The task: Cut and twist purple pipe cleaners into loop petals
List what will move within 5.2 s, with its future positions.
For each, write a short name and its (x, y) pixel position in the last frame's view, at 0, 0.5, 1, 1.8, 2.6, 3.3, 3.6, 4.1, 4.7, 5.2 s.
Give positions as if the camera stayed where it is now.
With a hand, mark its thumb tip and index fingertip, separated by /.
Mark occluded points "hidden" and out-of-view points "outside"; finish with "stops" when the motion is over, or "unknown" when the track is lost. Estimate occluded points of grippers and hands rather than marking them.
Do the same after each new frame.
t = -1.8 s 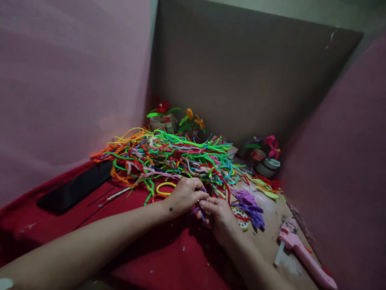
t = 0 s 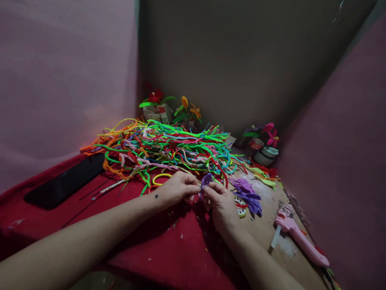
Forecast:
purple pipe cleaner loop petal: (204, 183) (204, 183) (201, 185) (202, 187) (199, 196) (195, 200) (196, 202) (197, 196) (196, 200) (198, 196)
left hand: (204, 190)/(200, 194) (199, 191)/(202, 192) (198, 192)/(198, 196) (205, 191)/(204, 193) (203, 194)/(204, 189) (204, 194)/(202, 196) (202, 187)/(202, 192) (201, 178)/(199, 182) (198, 196)/(200, 199) (198, 196)/(202, 198)
right hand: (204, 186)/(204, 188) (203, 188)/(203, 189) (200, 191)/(197, 190) (201, 193)/(197, 200) (196, 198)/(193, 201) (193, 200)/(191, 210) (195, 198)/(196, 210) (194, 200)/(198, 213) stops

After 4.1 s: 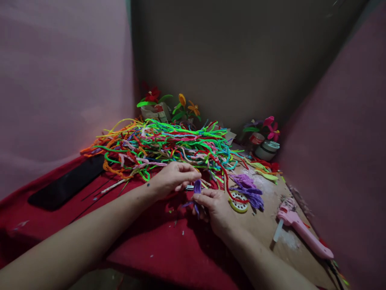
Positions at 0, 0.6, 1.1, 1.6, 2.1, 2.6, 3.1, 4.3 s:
purple pipe cleaner loop petal: (197, 193) (195, 197) (197, 193) (197, 196) (198, 194) (204, 182) (204, 184) (207, 182)
left hand: (200, 175)/(199, 179) (198, 193)/(200, 196) (198, 193)/(202, 194) (204, 183)/(199, 192) (201, 186)/(201, 187) (203, 191)/(201, 189) (198, 187)/(197, 193) (205, 190)/(199, 195)
right hand: (194, 197)/(198, 209) (194, 198)/(196, 209) (194, 199)/(196, 209) (194, 197)/(197, 208) (194, 196)/(197, 207) (205, 183)/(199, 193) (199, 189)/(199, 192) (207, 181)/(203, 183)

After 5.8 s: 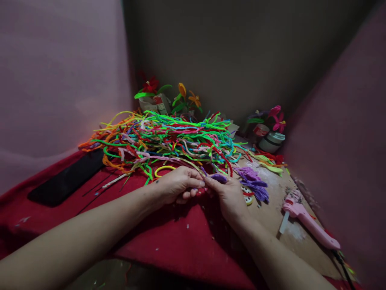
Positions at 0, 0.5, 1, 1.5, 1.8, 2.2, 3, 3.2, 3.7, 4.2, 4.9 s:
purple pipe cleaner loop petal: (215, 178) (218, 176) (210, 174) (209, 175) (207, 177) (204, 180) (213, 175) (214, 177) (214, 177) (217, 173) (216, 174)
left hand: (206, 185)/(202, 187) (207, 187)/(204, 190) (205, 175)/(204, 181) (206, 175)/(202, 180) (206, 175)/(206, 176) (208, 179)/(205, 181) (207, 181)/(207, 181) (206, 189)/(208, 193) (207, 183)/(204, 190) (199, 170)/(203, 166) (196, 181)/(197, 184)
right hand: (207, 178)/(206, 182) (209, 175)/(212, 185) (207, 178)/(207, 180) (208, 179)/(210, 183) (205, 182)/(207, 189) (201, 186)/(201, 192) (208, 179)/(208, 185) (208, 181)/(214, 187) (209, 180)/(208, 184) (214, 176)/(220, 183) (212, 175)/(213, 180)

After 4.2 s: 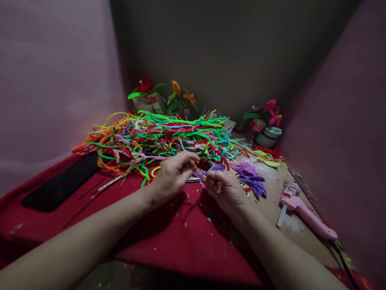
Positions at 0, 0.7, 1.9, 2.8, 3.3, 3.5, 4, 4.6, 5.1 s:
long purple pipe cleaner: hidden hidden hidden hidden hidden (230, 127) (241, 116) (316, 62) (198, 174)
left hand: (195, 167)/(199, 163) (193, 179)/(194, 182) unknown

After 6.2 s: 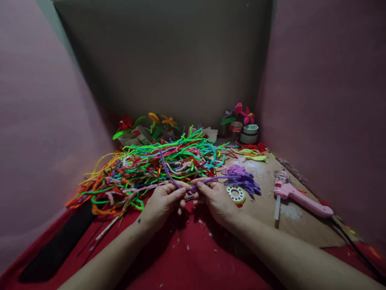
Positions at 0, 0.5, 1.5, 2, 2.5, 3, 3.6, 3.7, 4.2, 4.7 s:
long purple pipe cleaner: (189, 191) (188, 196) (186, 184) (185, 187) (179, 189) (177, 185) (174, 186) (174, 186) (172, 185) (176, 187)
left hand: (187, 189)/(191, 190) (189, 192)/(192, 199) (187, 194)/(192, 200) (187, 196)/(190, 203) (182, 190)/(182, 197) (180, 188)/(179, 199) (183, 192)/(183, 196) (182, 191)/(181, 197) (180, 188)/(179, 194) (183, 191)/(180, 199)
right hand: (196, 182)/(192, 183) (195, 186)/(191, 183) (186, 204)/(187, 213) (187, 209)/(188, 218) (188, 201)/(179, 207) (186, 202)/(183, 204) (188, 201)/(184, 211) (187, 203)/(185, 211) (189, 202)/(187, 206) (186, 202)/(184, 209)

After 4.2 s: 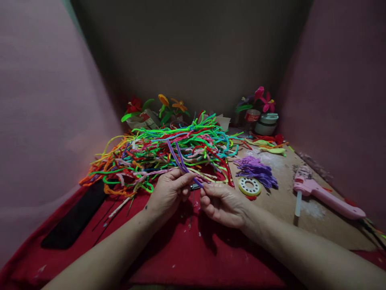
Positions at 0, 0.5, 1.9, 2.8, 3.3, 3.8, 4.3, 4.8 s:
long purple pipe cleaner: (185, 171) (189, 173) (194, 181) (184, 190) (198, 181) (196, 176) (199, 196) (202, 204)
left hand: (194, 174)/(192, 180) (198, 178)/(193, 185) (195, 188)/(203, 187) (194, 188)/(197, 186) (199, 193)/(193, 200) (194, 185)/(193, 193) (195, 190)/(192, 201) (195, 188)/(193, 197)
right hand: (202, 189)/(200, 193) (200, 189)/(198, 196) (200, 190)/(204, 198) (203, 190)/(203, 199) (202, 200)/(200, 207) (198, 195)/(202, 202) (201, 194)/(197, 197) (195, 198)/(199, 208)

